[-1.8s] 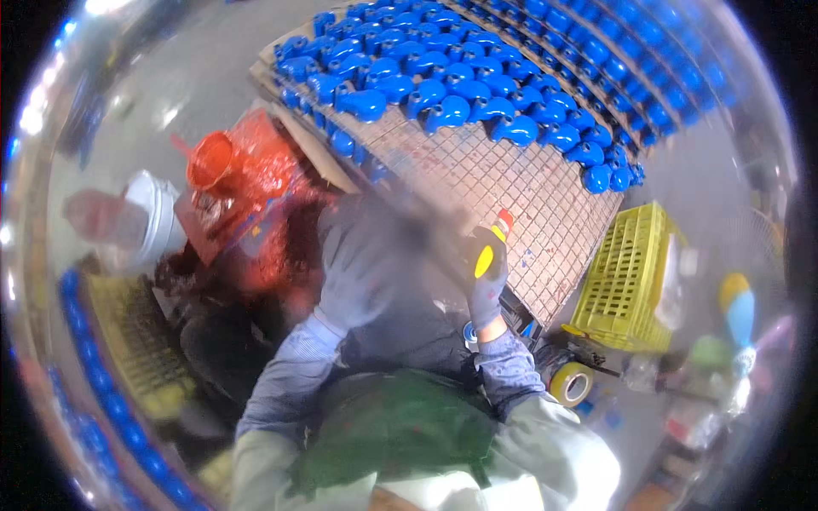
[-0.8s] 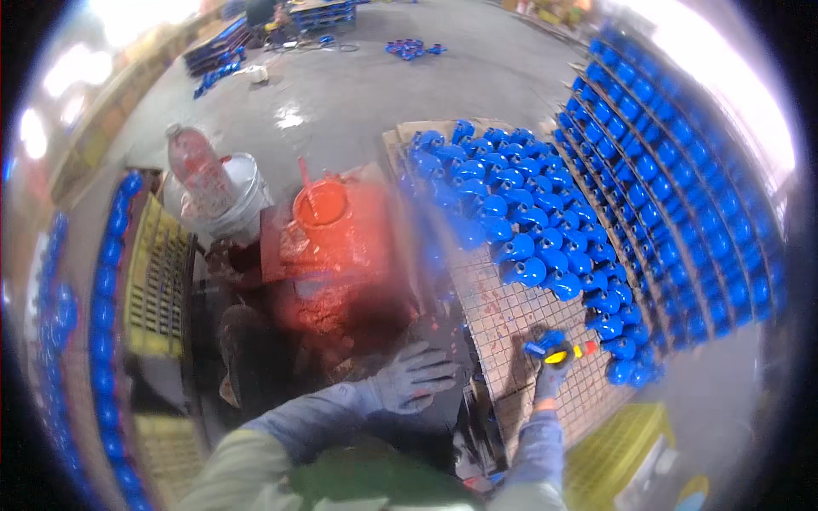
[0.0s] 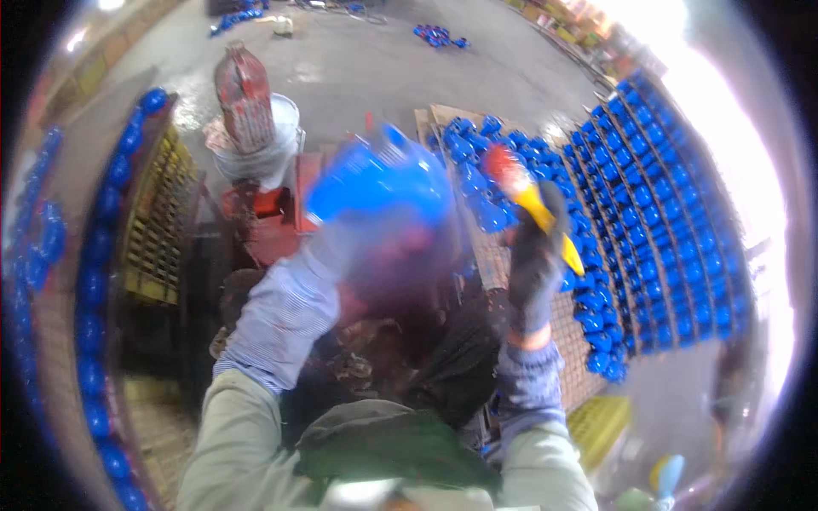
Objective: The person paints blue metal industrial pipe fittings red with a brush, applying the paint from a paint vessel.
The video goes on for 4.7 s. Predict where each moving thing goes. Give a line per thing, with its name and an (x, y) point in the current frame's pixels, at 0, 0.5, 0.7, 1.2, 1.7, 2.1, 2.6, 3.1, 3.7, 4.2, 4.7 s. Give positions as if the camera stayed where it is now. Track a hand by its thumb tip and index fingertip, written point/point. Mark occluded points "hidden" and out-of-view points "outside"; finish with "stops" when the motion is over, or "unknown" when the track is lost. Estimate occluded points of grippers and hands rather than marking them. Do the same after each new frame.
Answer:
yellow-handled paintbrush: (533, 204) (422, 170) (425, 172) (444, 183) (475, 209) (468, 211) (438, 208) (441, 187) (459, 193) (449, 196) (425, 201)
blue metal pipe fitting: (380, 185) (260, 181) (269, 183) (311, 200) (370, 234) (371, 233) (383, 246) (365, 239) (373, 254) (388, 251) (386, 248)
left hand: (356, 201)/(358, 178) (217, 177)/(263, 153) (224, 180)/(254, 160) (301, 212)/(304, 187) (376, 238)/(377, 196) (376, 240)/(375, 198) (365, 207)/(388, 209) (362, 210)/(412, 226) (365, 226)/(411, 243) (381, 248)/(380, 236) (371, 229)/(383, 219)
right hand: (568, 226)/(547, 187) (416, 168)/(416, 166) (421, 170)/(420, 170) (453, 180)/(448, 177) (485, 200)/(480, 194) (473, 205)/(469, 203) (439, 213)/(434, 198) (453, 182)/(438, 176) (464, 188)/(462, 182) (448, 203)/(451, 190) (423, 205)/(424, 193)

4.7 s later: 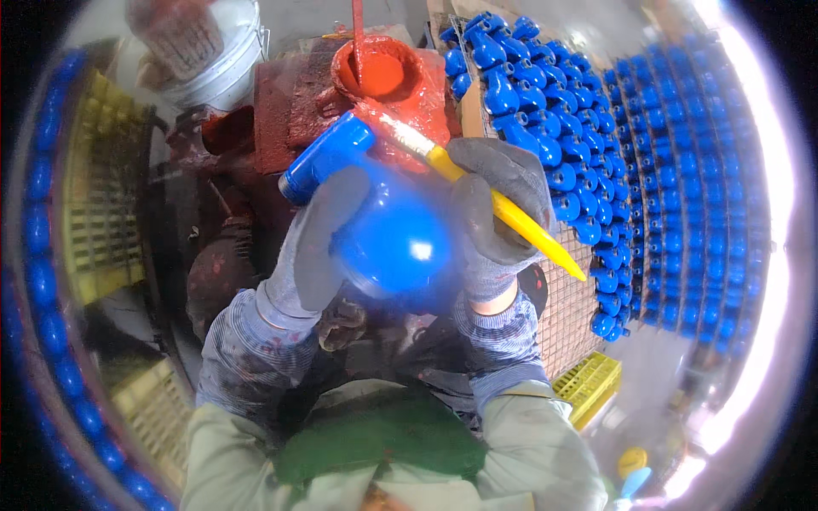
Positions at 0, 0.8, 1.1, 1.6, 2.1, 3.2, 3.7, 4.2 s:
yellow-handled paintbrush: (458, 175) (464, 110) (425, 80) (476, 105) (569, 204) (531, 239) (508, 199) (443, 134)
blue metal pipe fitting: (380, 220) (162, 201) (191, 135) (196, 127) (381, 243) (328, 158) (322, 167) (308, 173)
left hand: (354, 196)/(376, 173) (129, 189)/(188, 102) (135, 173)/(159, 116) (170, 160)/(230, 107) (368, 262)/(346, 210) (365, 236)/(335, 193) (267, 159)/(336, 141) (239, 160)/(328, 151)
right hand: (452, 178)/(457, 162) (480, 108)/(475, 93) (424, 75)/(423, 70) (498, 98)/(481, 94) (632, 250)/(595, 194) (568, 234)/(558, 216) (548, 209)/(523, 189) (484, 131)/(452, 117)

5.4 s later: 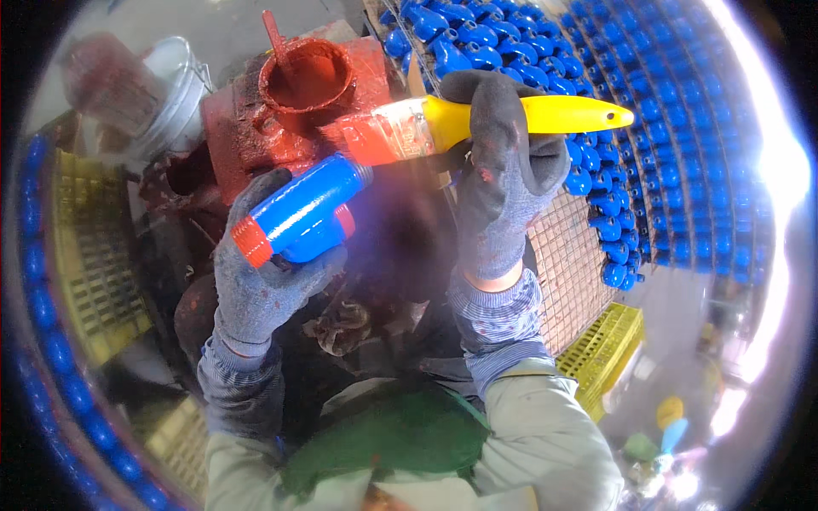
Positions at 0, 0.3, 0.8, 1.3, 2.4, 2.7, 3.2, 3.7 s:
yellow-handled paintbrush: (467, 123) (462, 134) (354, 144) (411, 88) (542, 246) (475, 293) (459, 258) (406, 215)
blue metal pipe fitting: (304, 211) (312, 207) (291, 209) (275, 277) (294, 210) (293, 262) (290, 235) (317, 202)
left hand: (334, 253)/(290, 184) (337, 251)/(288, 181) (222, 201)/(294, 169) (274, 252)/(317, 221) (289, 223)/(264, 188) (302, 263)/(315, 266) (311, 252)/(271, 212) (314, 224)/(309, 189)
right hand: (513, 94)/(478, 83) (476, 111)/(474, 92) (364, 157)/(361, 135) (420, 97)/(415, 79) (613, 263)/(568, 205) (445, 287)/(470, 260) (463, 250)/(459, 241) (397, 217)/(399, 201)

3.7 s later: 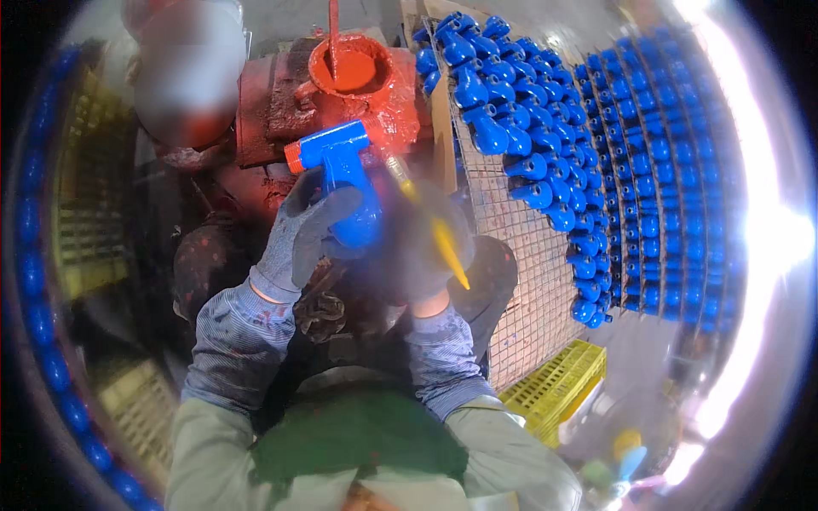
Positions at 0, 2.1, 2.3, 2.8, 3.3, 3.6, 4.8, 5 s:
yellow-handled paintbrush: (419, 207) (432, 320) (438, 315) (398, 271) (400, 255) (405, 257) (376, 260) (372, 263)
blue metal pipe fitting: (343, 179) (333, 326) (325, 316) (131, 421) hidden hidden hidden hidden
left hand: (339, 196)/(334, 167) (317, 324)/(310, 294) (314, 320)/(317, 301) (151, 459)/(109, 398) unknown
right hand: (410, 208)/(416, 194) (439, 319)/(432, 306) (439, 309)/(432, 300) (412, 269)/(399, 257) (408, 262)/(398, 242) (415, 259)/(399, 248) (380, 257)/(371, 253) (378, 260)/(369, 255)

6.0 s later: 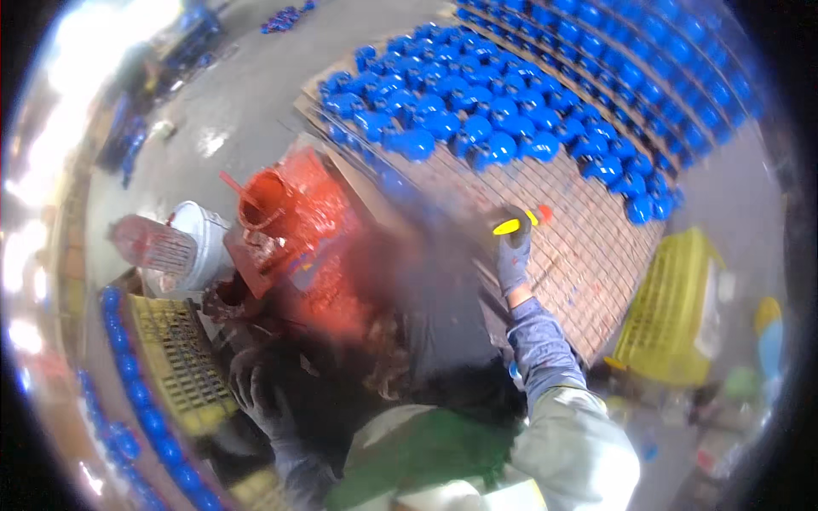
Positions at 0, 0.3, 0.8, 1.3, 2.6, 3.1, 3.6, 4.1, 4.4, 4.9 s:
yellow-handled paintbrush: (524, 221) (496, 143) (530, 192) (525, 255) (306, 167) (281, 171) (268, 223) (262, 238) (263, 233) (281, 194)
blue metal pipe fitting: (493, 151) (484, 145) (498, 200) (437, 318) (181, 311) (235, 294) (257, 289) (265, 280) (258, 285) (235, 308)
left hand: (273, 387)/(254, 371) (268, 378)/(252, 366) (271, 373)/(256, 362) (452, 335)/(425, 267) (179, 318)/(169, 307) (251, 292)/(225, 269) (267, 291)/(236, 263) (261, 283)/(259, 264) (235, 277)/(254, 253) (231, 291)/(256, 280)
right hand: (493, 226)/(504, 209) (466, 149)/(489, 136) (501, 206)/(516, 186) (474, 314)/(507, 274) (306, 160)/(306, 159) (286, 155)/(276, 165) (262, 213)/(261, 204) (264, 238)/(253, 229) (268, 233)/(256, 224) (286, 180)/(275, 179)

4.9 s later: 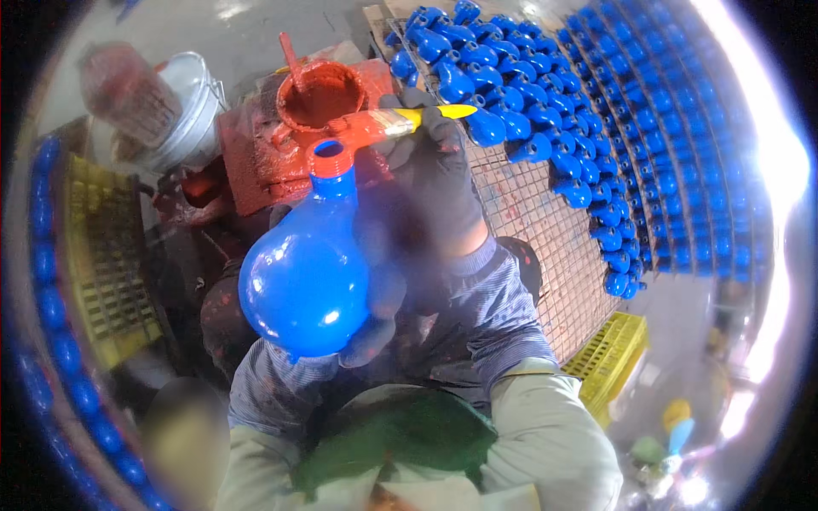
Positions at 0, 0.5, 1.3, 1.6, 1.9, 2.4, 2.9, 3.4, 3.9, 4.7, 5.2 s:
yellow-handled paintbrush: (406, 120) (429, 152) (374, 87) (400, 87) (421, 99) (468, 181) (462, 198) (466, 188) (448, 210) (382, 137) (417, 150)
blue metal pipe fitting: (308, 268) (331, 286) (144, 211) (126, 218) (159, 203) (338, 253) (339, 251) (313, 206) (280, 183) (275, 207) (287, 236)
left hand: (288, 227)/(367, 238) (287, 224)/(365, 241) (103, 254)/(124, 187) (96, 259)/(128, 176) (183, 228)/(176, 180) (318, 257)/(308, 223) (332, 255)/(316, 219) (358, 262)/(322, 214) (293, 225)/(294, 187) (218, 207)/(302, 185) (231, 243)/(315, 206)
right hand: (429, 111)/(405, 97) (462, 148)/(443, 128) (365, 87)/(364, 80) (407, 79)/(399, 79) (439, 90)/(423, 87) (539, 198)/(487, 149) (487, 197)/(477, 163) (477, 179)/(483, 160) (470, 211)/(463, 194) (409, 132)/(377, 126) (429, 147)/(411, 128)

